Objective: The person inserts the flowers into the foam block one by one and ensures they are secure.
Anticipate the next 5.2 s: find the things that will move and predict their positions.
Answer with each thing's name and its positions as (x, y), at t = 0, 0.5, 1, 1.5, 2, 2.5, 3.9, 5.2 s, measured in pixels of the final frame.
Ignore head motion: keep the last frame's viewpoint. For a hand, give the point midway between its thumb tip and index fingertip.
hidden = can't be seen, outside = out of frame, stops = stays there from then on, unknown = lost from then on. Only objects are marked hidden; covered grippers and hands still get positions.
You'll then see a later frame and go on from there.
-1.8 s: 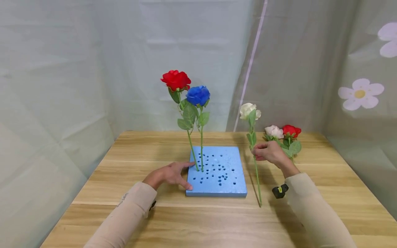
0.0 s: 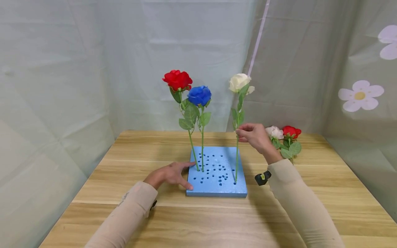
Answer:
cream white rose: (238, 119) (235, 116) (231, 114) (227, 113) (224, 111) (221, 111) (214, 114) (211, 117)
right hand: (231, 131) (227, 129) (223, 127) (219, 126) (215, 125) (212, 125) (205, 129) (201, 135)

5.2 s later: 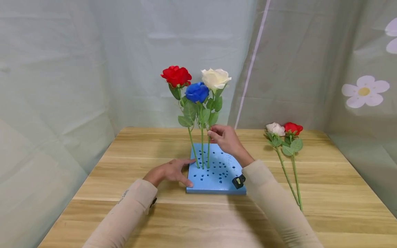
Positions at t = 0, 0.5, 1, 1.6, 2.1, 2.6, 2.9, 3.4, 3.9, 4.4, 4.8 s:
right hand: (201, 133) (202, 134) (205, 131) (211, 130) (223, 132) (233, 137) (240, 139) (249, 141) (259, 146) (264, 150) (267, 153)

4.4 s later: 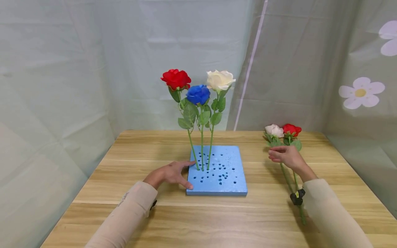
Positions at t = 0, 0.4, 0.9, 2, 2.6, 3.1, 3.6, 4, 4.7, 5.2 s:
pale pink rose: (282, 165) (282, 165) (282, 165) (275, 159) (274, 160) (280, 154) (281, 143) (273, 135) (261, 127) (257, 120)
right hand: (264, 151) (266, 155) (271, 158) (273, 167) (271, 165) (266, 157) (262, 146) (257, 141) (249, 135) (244, 132)

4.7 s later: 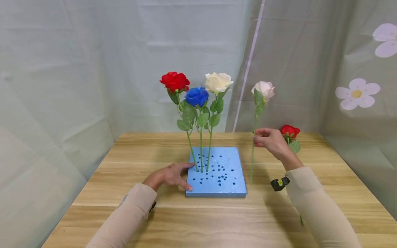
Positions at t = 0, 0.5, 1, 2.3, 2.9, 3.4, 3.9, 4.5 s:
pale pink rose: (256, 125) (251, 119) (245, 116) (237, 110) (232, 110) (227, 114) (223, 115) (220, 118)
right hand: (248, 136) (242, 133) (236, 131) (227, 127) (220, 129) (215, 132) (212, 133) (209, 135)

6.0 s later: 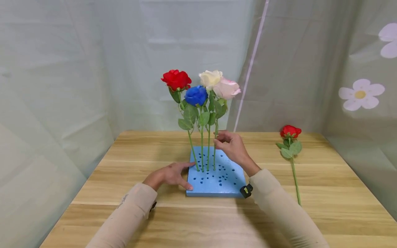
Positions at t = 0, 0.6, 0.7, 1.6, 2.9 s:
right hand: (208, 139) (217, 138) (221, 138) (242, 142) (269, 148)

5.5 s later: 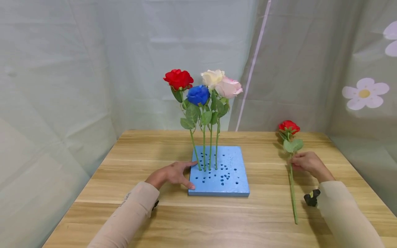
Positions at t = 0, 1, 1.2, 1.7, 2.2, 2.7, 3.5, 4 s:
red rose: (291, 163) (287, 142) (285, 138) (281, 126) (274, 117) (265, 110) (252, 103) (241, 100)
right hand: (285, 162) (279, 143) (277, 140) (273, 131) (265, 124) (256, 118) (241, 114) (231, 113)

